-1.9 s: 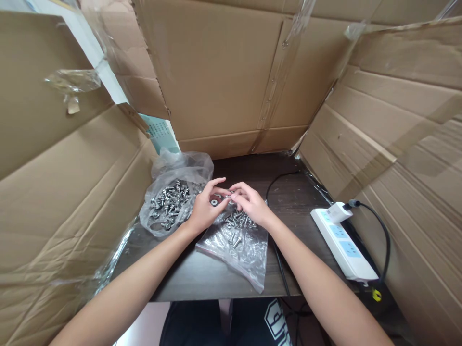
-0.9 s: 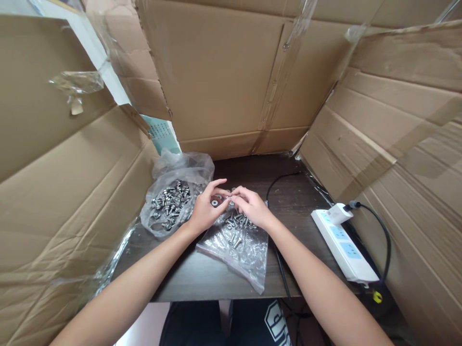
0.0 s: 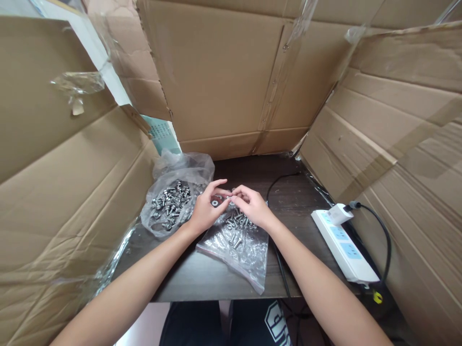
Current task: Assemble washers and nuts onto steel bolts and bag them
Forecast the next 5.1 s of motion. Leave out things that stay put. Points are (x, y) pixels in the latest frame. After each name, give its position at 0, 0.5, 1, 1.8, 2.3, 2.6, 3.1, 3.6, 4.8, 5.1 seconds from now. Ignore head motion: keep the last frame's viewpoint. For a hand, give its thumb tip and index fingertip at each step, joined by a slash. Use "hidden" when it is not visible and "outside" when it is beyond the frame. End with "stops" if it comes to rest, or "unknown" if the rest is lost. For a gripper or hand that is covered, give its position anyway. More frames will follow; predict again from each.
right hand: (232, 193)/(233, 201) (234, 189)/(234, 207) (232, 197)/(232, 195) (231, 196)/(231, 200) (231, 201)/(228, 199) (230, 196)/(232, 203) (234, 199)/(236, 200) (233, 197)/(239, 206) (233, 202)/(232, 201) (233, 204)/(232, 202)

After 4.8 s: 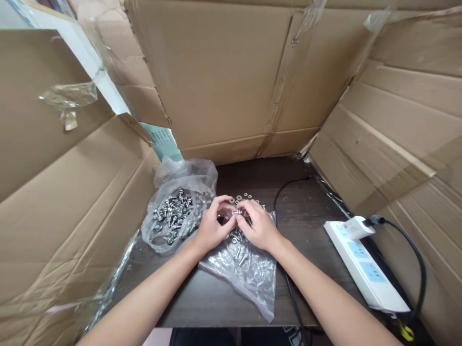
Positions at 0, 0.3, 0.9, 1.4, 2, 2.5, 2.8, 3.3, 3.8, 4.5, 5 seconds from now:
right hand: (238, 214)/(236, 213) (238, 215)/(236, 214) (237, 213)/(237, 213) (238, 214)/(236, 212) (238, 215)/(237, 215) (237, 213)/(239, 217) (236, 214)/(236, 213) (239, 210)/(240, 216) (240, 206)/(241, 219) (236, 207)/(238, 215) (241, 203)/(242, 217)

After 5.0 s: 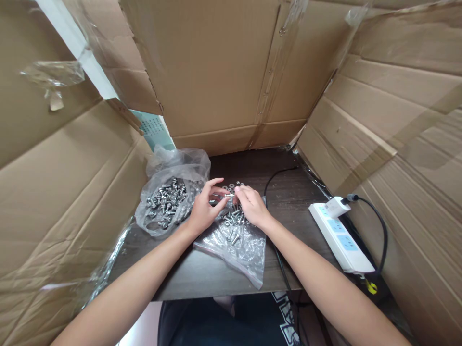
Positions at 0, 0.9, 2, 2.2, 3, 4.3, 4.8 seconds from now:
right hand: (233, 188)/(234, 202) (228, 199)/(227, 196) (231, 191)/(232, 200) (230, 194)/(230, 197) (229, 197)/(226, 196) stops

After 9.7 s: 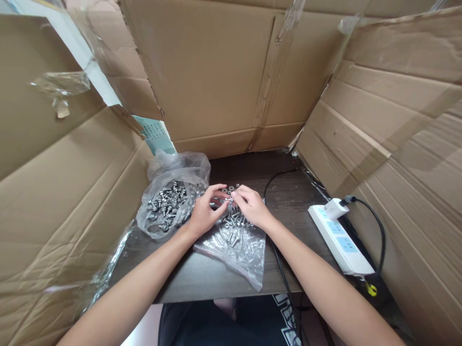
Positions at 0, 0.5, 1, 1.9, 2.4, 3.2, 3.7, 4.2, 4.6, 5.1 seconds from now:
right hand: (231, 194)/(232, 203) (231, 196)/(230, 203) (232, 201)/(230, 192) (231, 196)/(233, 205) (232, 195)/(235, 205) (230, 198)/(229, 198) (230, 199)/(230, 202) (230, 202)/(228, 201) (229, 203)/(231, 200) (229, 198)/(234, 208)

